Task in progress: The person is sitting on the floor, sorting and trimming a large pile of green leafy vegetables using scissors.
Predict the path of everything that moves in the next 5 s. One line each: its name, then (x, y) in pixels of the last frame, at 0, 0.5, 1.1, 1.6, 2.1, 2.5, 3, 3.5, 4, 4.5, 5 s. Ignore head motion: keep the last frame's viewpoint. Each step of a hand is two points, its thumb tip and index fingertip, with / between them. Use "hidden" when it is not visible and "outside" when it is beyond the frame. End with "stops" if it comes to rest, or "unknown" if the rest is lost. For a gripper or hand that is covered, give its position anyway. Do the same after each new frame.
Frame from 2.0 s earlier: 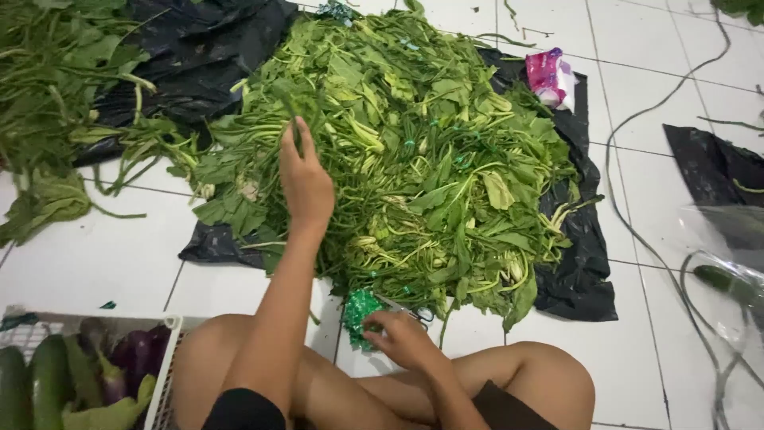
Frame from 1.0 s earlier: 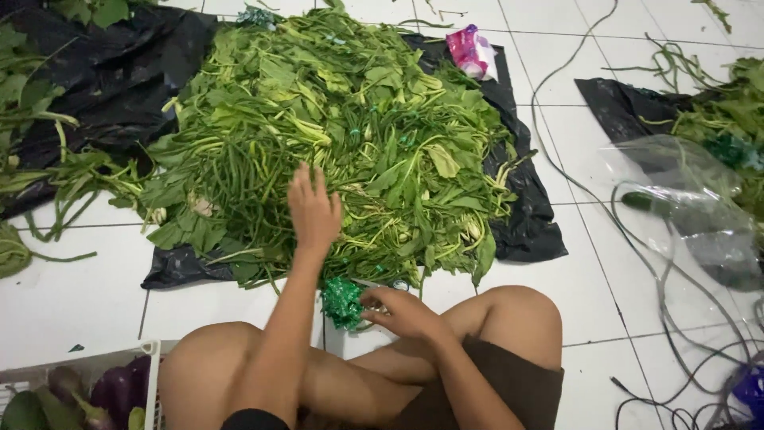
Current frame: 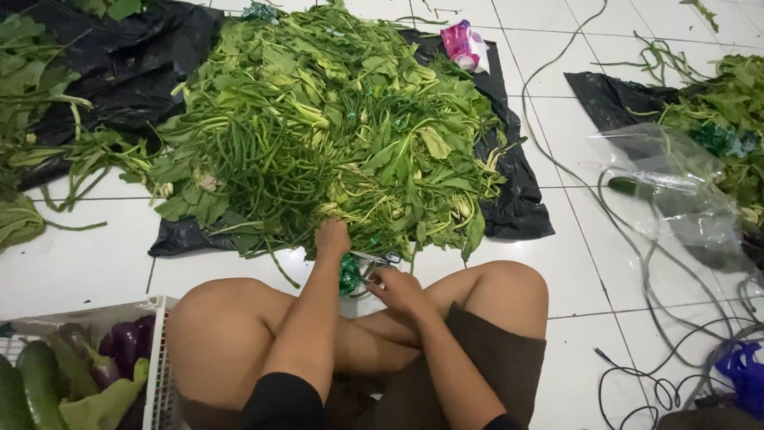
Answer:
black-handled scissors: (380, 260) (376, 261) (376, 267) (384, 234) (368, 234) (368, 235) (368, 236) (366, 238) stops
small bundle of long beans: hidden (329, 226) (330, 196) (347, 216) (350, 214) (350, 214) (349, 213) (349, 213) (350, 209) (340, 208) (348, 212)
left hand: (345, 237)/(342, 237) (341, 242)/(340, 239) (331, 187)/(325, 181) (343, 206)/(345, 197) (348, 211)/(344, 196) (348, 211)/(344, 196) (343, 209)/(343, 199) (344, 210)/(344, 201) (345, 210)/(347, 202) (335, 209)/(336, 200) (343, 210)/(346, 202)
right hand: (370, 288)/(373, 282) (385, 272)/(394, 260) (386, 284)/(394, 276) (380, 245)/(377, 252) (374, 247)/(373, 268) (374, 247)/(375, 269) (372, 248)/(374, 270) (368, 248)/(370, 268) (363, 252)/(368, 264) (366, 247)/(364, 269) (362, 252)/(362, 267)

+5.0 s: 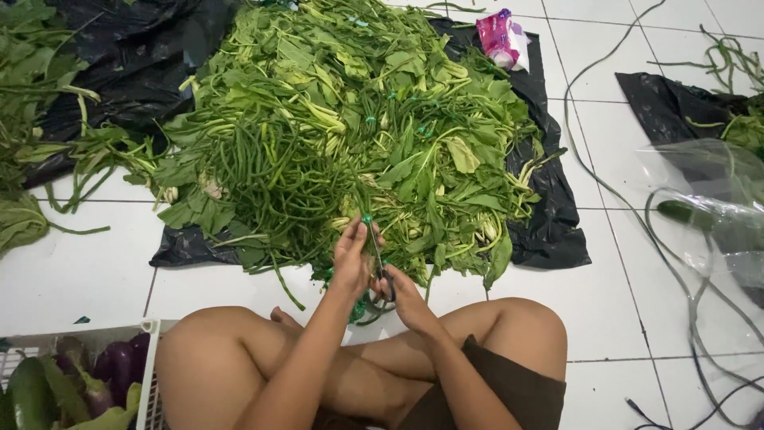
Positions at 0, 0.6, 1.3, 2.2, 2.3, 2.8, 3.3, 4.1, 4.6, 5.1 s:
black-handled scissors: (381, 265) (385, 263) (392, 257) (391, 261) (391, 262) (411, 263) (406, 273) (392, 269) stops
small bundle of long beans: (366, 227) (367, 227) (363, 227) (365, 228) (365, 228) (366, 233) (343, 229) (376, 260) (381, 254) (330, 231)
left hand: (361, 225)/(365, 215) (362, 227)/(364, 217) (360, 228)/(359, 214) (360, 228)/(363, 218) (360, 227)/(361, 216) (360, 228)/(365, 217) (327, 216)/(340, 209) (380, 254)/(382, 268) (374, 250)/(385, 257) (319, 224)/(328, 235)
right hand: (379, 275)/(379, 290) (383, 271)/(388, 287) (405, 258)/(405, 285) (407, 259)/(400, 289) (405, 258)/(401, 289) (424, 252)/(422, 284) (403, 289)/(421, 298) (390, 260)/(391, 269) (401, 260)/(399, 255) (376, 270)/(370, 265)

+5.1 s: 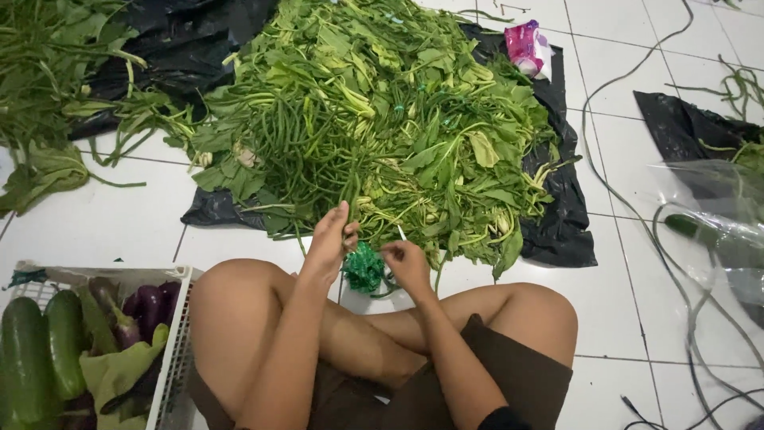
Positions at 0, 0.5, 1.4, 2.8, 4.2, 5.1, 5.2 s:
black-handled scissors: (402, 238) (402, 238) (402, 238) (402, 238) (404, 287) (404, 266) (396, 266)
small bundle of long beans: (350, 209) (353, 211) (340, 205) (330, 135) hidden hidden hidden
small bundle of long beans: (399, 111) (399, 111) (399, 111) (399, 111) (398, 134) (375, 222) (374, 219)
green tape band: (399, 109) (399, 109) (399, 109) (399, 109) (400, 131) (376, 222) (376, 218)
left hand: (341, 201)/(347, 213) (348, 203)/(360, 213) (333, 201)/(348, 206) (361, 147)/(350, 127) (397, 146)/(395, 133) (371, 216)/(381, 208) (368, 212)/(375, 204)
right hand: (387, 255)/(382, 250) (371, 255)/(373, 257) (361, 282)/(362, 261) (374, 278)/(380, 265) (419, 307)/(423, 301) (401, 274)/(405, 284) (392, 275)/(395, 288)

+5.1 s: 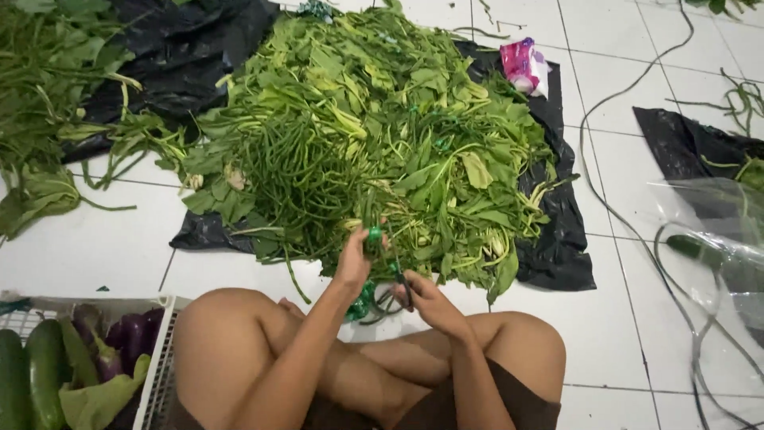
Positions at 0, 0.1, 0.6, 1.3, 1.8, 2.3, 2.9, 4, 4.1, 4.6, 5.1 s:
black-handled scissors: (401, 278) (392, 278) (382, 280) (386, 271) (386, 268) (394, 295) (380, 277) stops
small bundle of long beans: (374, 234) (373, 231) (368, 232) (378, 237) (369, 235) (355, 229) (391, 239) (392, 234) (388, 235) (359, 220) (344, 212)
green tape band: (375, 234) (374, 230) (369, 231) (379, 237) (369, 234) (354, 228) (390, 250) (406, 247) (406, 246) (412, 248) hidden
left hand: (370, 229)/(380, 220) (367, 225)/(374, 216) (361, 227)/(366, 218) (370, 236)/(376, 226) (362, 232)/(373, 226) (363, 225)/(367, 217) (405, 257)/(389, 230) (389, 245)/(391, 227) (383, 243)/(389, 229) (352, 216)/(351, 235) (341, 213)/(339, 227)
right hand: (399, 285)/(402, 294) (390, 286)/(393, 299) (389, 292)/(388, 310) (391, 285)/(387, 302) (387, 286)/(391, 299) (402, 310)/(415, 314) (404, 249)/(404, 243) (423, 248)/(419, 249) (423, 249)/(420, 252) (424, 250)/(427, 257) (355, 297)/(359, 293)

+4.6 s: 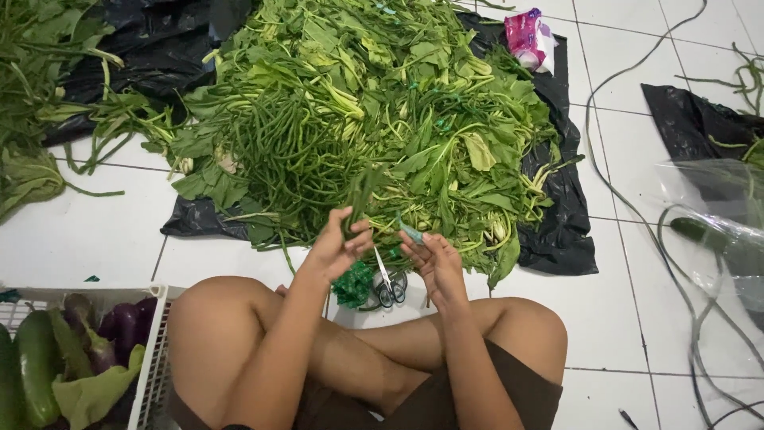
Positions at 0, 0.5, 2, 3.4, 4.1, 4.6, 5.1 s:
small bundle of long beans: (357, 205) (341, 195) (270, 110) hidden hidden hidden hidden
small bundle of long beans: hidden hidden hidden hidden (384, 242) (385, 255) (377, 208)
left hand: (350, 200)/(348, 220) (337, 196)/(335, 211) (279, 142)/(258, 110) (270, 135)/(237, 97) (386, 235)/(377, 235) (383, 257)/(380, 238) (392, 206)/(378, 205)
right hand: (425, 237)/(427, 244) (351, 283)/(356, 279) (344, 279)/(345, 266) (366, 280)/(370, 265) (387, 258)/(389, 251) (392, 269)/(397, 276) (391, 280)/(397, 289)

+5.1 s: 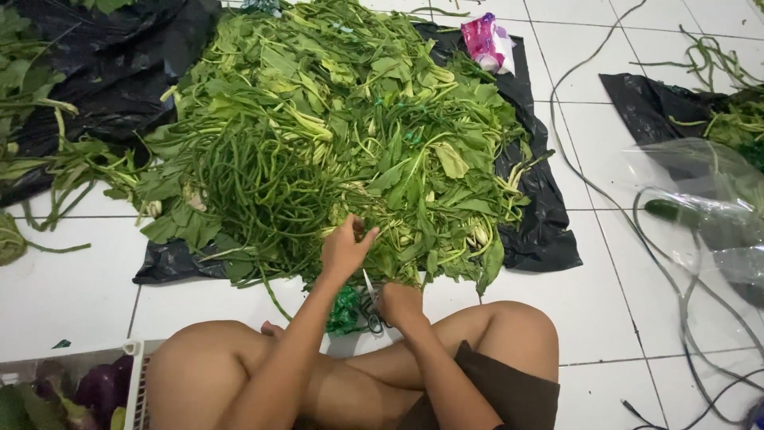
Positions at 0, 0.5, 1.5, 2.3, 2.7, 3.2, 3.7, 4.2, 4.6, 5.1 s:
black-handled scissors: (375, 301) (375, 301) (376, 326) (375, 318) (363, 273) (367, 261) (369, 264) stops
small bundle of long beans: (361, 233) (346, 226) (358, 246) (361, 232) (358, 225) (361, 225) (362, 229) (369, 229) stops
left hand: (375, 229)/(361, 229) (352, 216)/(352, 224) (344, 234)/(370, 229) (354, 231)/(359, 218) (355, 227)/(354, 212) (360, 228)/(359, 214) (356, 234)/(359, 220) (364, 236)/(364, 222) stops
right hand: (385, 301)/(392, 310) (391, 315)/(392, 316) (386, 304)/(395, 306) (387, 297)/(387, 310) (378, 288)/(373, 305) (381, 283)/(377, 303) (381, 284)/(379, 306) (378, 285)/(377, 302) (380, 282)/(377, 298) (382, 279)/(383, 296)

